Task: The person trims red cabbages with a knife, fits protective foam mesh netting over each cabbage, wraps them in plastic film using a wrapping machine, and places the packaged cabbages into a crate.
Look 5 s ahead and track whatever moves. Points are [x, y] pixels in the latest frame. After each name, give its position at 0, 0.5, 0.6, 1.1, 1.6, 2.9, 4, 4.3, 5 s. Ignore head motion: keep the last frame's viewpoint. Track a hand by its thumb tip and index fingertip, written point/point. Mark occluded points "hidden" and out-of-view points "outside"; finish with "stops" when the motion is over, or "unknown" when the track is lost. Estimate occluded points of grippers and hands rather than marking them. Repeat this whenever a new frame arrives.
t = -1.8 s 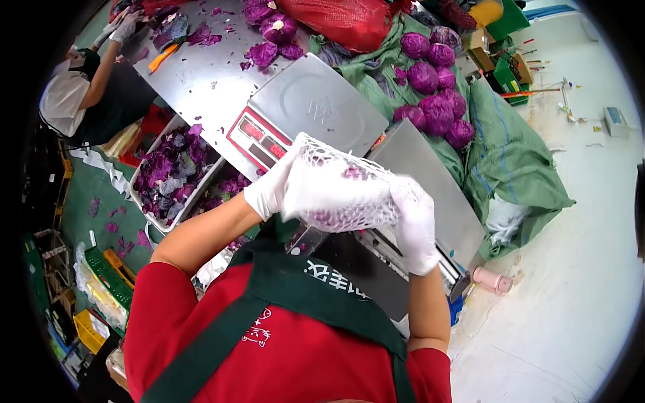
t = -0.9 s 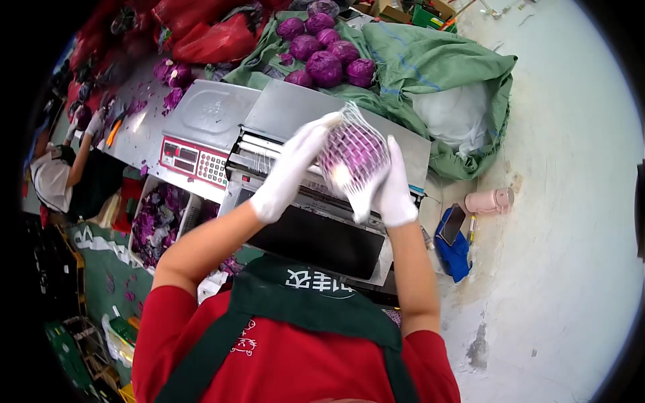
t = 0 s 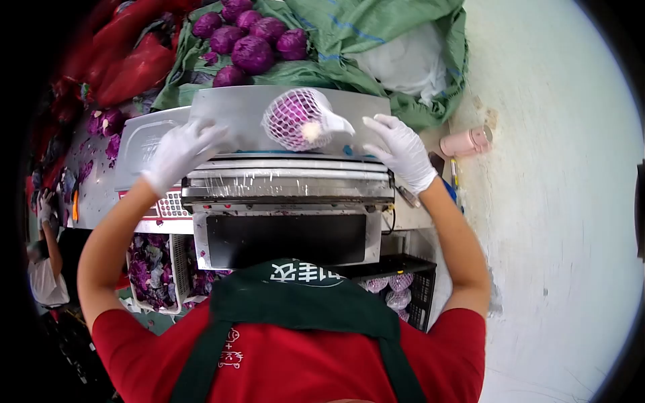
red cabbage: [297, 120] [297, 120] [297, 120] [302, 118] [303, 241] [314, 294] [387, 308] [374, 296] hidden
white foam mesh net: [300, 120] [300, 120] [300, 120] [302, 118] [303, 241] [314, 294] [386, 308] [374, 296] hidden
sheet of clear plastic film: [287, 186] [289, 183] [287, 172] [295, 132] [298, 233] [313, 299] [395, 313] [381, 300] hidden
left hand: [211, 151]/[223, 128] [215, 167]/[219, 174] [193, 156]/[199, 162] [292, 129]/[289, 93] [287, 219]/[306, 241] [303, 279]/[304, 269] [362, 300]/[361, 299] [337, 296]/[335, 294] [205, 104]/[195, 74]
right hand: [369, 148]/[368, 119] [372, 178]/[371, 179] [397, 164]/[399, 163] [313, 131]/[318, 93] [329, 254]/[311, 244] [319, 280]/[317, 277] [401, 313]/[394, 305] [392, 302]/[388, 298] [387, 239]/[379, 235]

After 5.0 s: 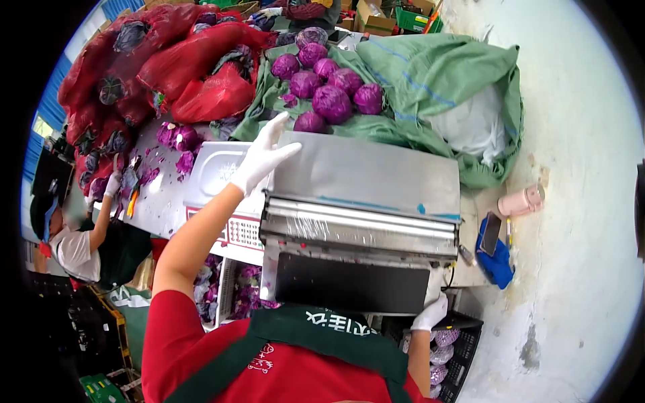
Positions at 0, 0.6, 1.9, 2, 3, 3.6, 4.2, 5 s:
red cabbage: [332, 104] [332, 103] [220, 165] [221, 166] [221, 166] [221, 166] [221, 166] [253, 173]
white foam mesh net: hidden hidden hidden hidden [412, 231] [354, 310] [242, 200] [237, 158]
left hand: [298, 148]/[288, 117] [337, 98]/[324, 81] [217, 183]/[194, 165] [216, 183]/[192, 165] [387, 252]/[383, 239] [309, 247]/[309, 242] [230, 218]/[242, 230] [208, 178]/[207, 179]
right hand: [444, 294]/[436, 290] [443, 299]/[434, 299] [483, 202]/[484, 196] [482, 181]/[484, 174] [437, 204]/[432, 206] [310, 261]/[301, 229] [256, 168]/[251, 172] [261, 160]/[265, 156]

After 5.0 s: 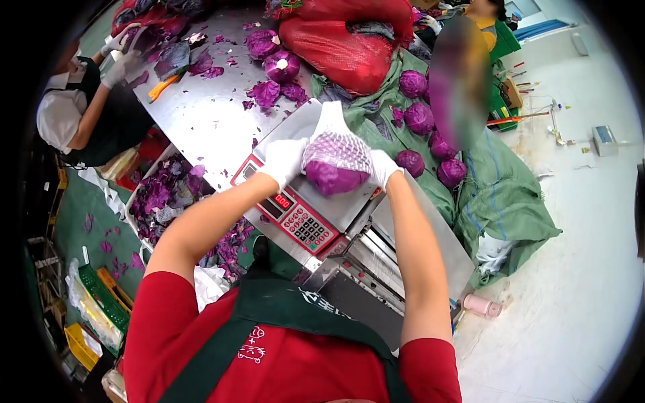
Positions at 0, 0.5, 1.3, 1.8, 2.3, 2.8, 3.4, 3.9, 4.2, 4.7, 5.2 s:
red cabbage: [337, 166] [317, 248] [377, 358] [385, 356] [414, 336] [428, 304] [449, 269] [452, 271] [452, 271] [456, 265] [406, 338]
white foam mesh net: [336, 144] [326, 246] [389, 362] [389, 360] [422, 343] [432, 309] [450, 272] [451, 272] [451, 272] [456, 266] [405, 338]
sheet of clear plastic film: hidden hidden hidden hidden hidden hidden [397, 283] [397, 283] [419, 302] [433, 259] [388, 316]
left hand: [303, 147]/[298, 144] [293, 198]/[319, 208] [400, 345]/[402, 340] [395, 337]/[388, 336] [410, 315]/[420, 308] [431, 285]/[443, 282] [448, 237]/[438, 218] [385, 258]/[402, 259] [419, 283]/[414, 285] [444, 278]/[460, 240] [416, 312]/[399, 334]
right hand: [355, 163]/[356, 159] [384, 227]/[363, 220] [409, 331]/[385, 328] [418, 345]/[394, 333] [460, 336]/[449, 331] [472, 320]/[465, 301] [472, 256]/[459, 250] [443, 315]/[444, 305] [462, 334]/[461, 334] [446, 285]/[472, 257] [434, 344]/[411, 325]

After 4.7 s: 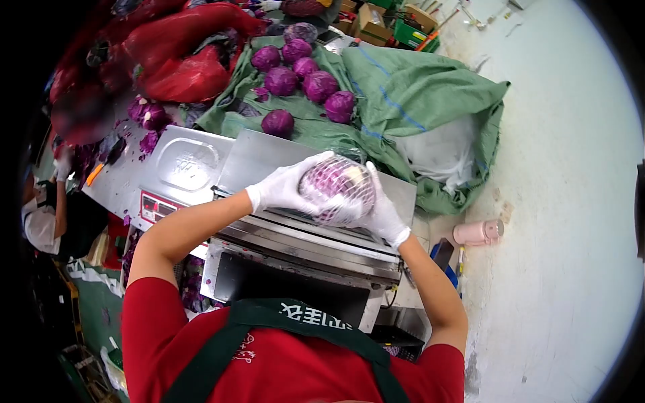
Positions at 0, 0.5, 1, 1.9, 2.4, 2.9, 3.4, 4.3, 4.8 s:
red cabbage: [337, 188] [308, 308] [311, 314] [303, 363] [280, 394] [356, 402] [352, 382] hidden hidden
white foam mesh net: [337, 189] [308, 308] [311, 314] [303, 363] [280, 394] [356, 402] [352, 382] hidden hidden
red cabbage: hidden hidden hidden hidden hidden hidden hidden [113, 136] [127, 142]
sheet of clear plastic film: [331, 199] [304, 287] [304, 305] [308, 353] [280, 380] [344, 392] [345, 376] hidden hidden
left hand: [320, 211]/[327, 157] [297, 268]/[312, 306] [247, 308]/[249, 315] [296, 334]/[297, 330] [309, 374]/[318, 374] [352, 380]/[353, 375] [337, 375]/[333, 371] [139, 150]/[132, 144] [121, 130]/[120, 136]
right hand: [349, 221]/[367, 169] [343, 308]/[325, 289] [356, 334]/[345, 336] [318, 338]/[307, 332] [317, 383]/[305, 364] outside/[370, 397] [361, 391]/[361, 386] [378, 316]/[375, 311] [374, 302]/[367, 295]

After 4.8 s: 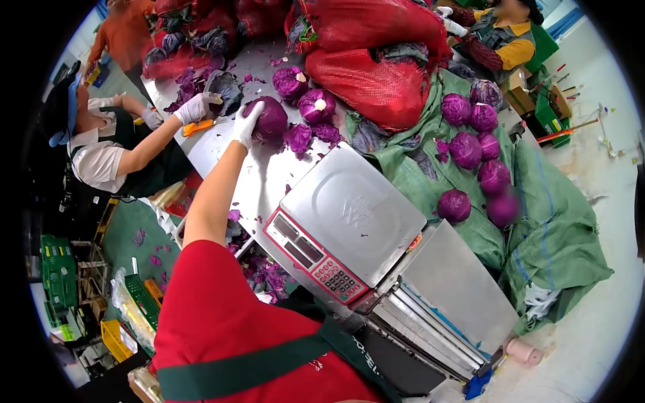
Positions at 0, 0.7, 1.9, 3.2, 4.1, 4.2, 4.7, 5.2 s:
red cabbage: [265, 119] [333, 193] [351, 212] stops
white foam mesh net: hidden hidden hidden hidden [566, 293] [568, 299] [588, 345] [430, 402]
left hand: [263, 103]/[254, 102] [323, 175]/[319, 161] [246, 302]/[223, 287] [239, 322]/[241, 315] [260, 307]/[262, 301] [265, 307]/[268, 300] [278, 329]/[282, 321] [421, 401]/[419, 393]
right hand: [440, 382]/[436, 372] [433, 393]/[430, 384] [544, 257]/[549, 250] [537, 301]/[550, 293] [567, 305]/[564, 298] [568, 315]/[566, 310] [586, 342]/[591, 335] [433, 399]/[437, 391]

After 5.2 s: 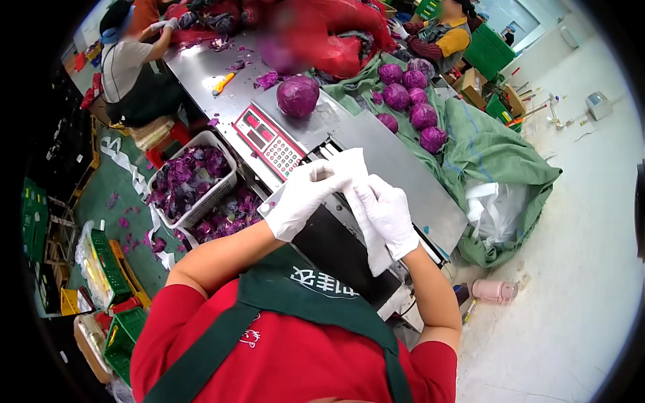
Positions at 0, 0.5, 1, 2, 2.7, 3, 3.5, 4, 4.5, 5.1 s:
red cabbage: [297, 97] [297, 97] [297, 97] [286, 117] [311, 227] [359, 250] [413, 184] [409, 189] [407, 180] [407, 180]
white foam mesh net: [363, 201] [360, 227] [329, 178] [290, 119] [310, 227] [355, 252] [412, 186] [408, 192] [407, 182] [407, 182]
sheet of clear plastic film: hidden hidden hidden hidden hidden hidden [377, 210] [377, 210] [379, 218] [426, 164]
left hand: [346, 177]/[344, 177] [337, 172]/[338, 166] [297, 118]/[299, 122] [273, 96]/[285, 97] [304, 148]/[334, 171] [343, 173]/[358, 162] [413, 147]/[416, 150] [403, 149]/[401, 153] [341, 170]/[356, 173] [386, 164]/[414, 130]
right hand: [361, 182]/[367, 189] [357, 181]/[348, 192] [325, 136]/[323, 132] [316, 96]/[312, 97] [359, 217]/[355, 207] [398, 240]/[377, 223] [435, 182]/[429, 171] [443, 195]/[437, 190] [428, 260]/[427, 257] [464, 191]/[463, 184]

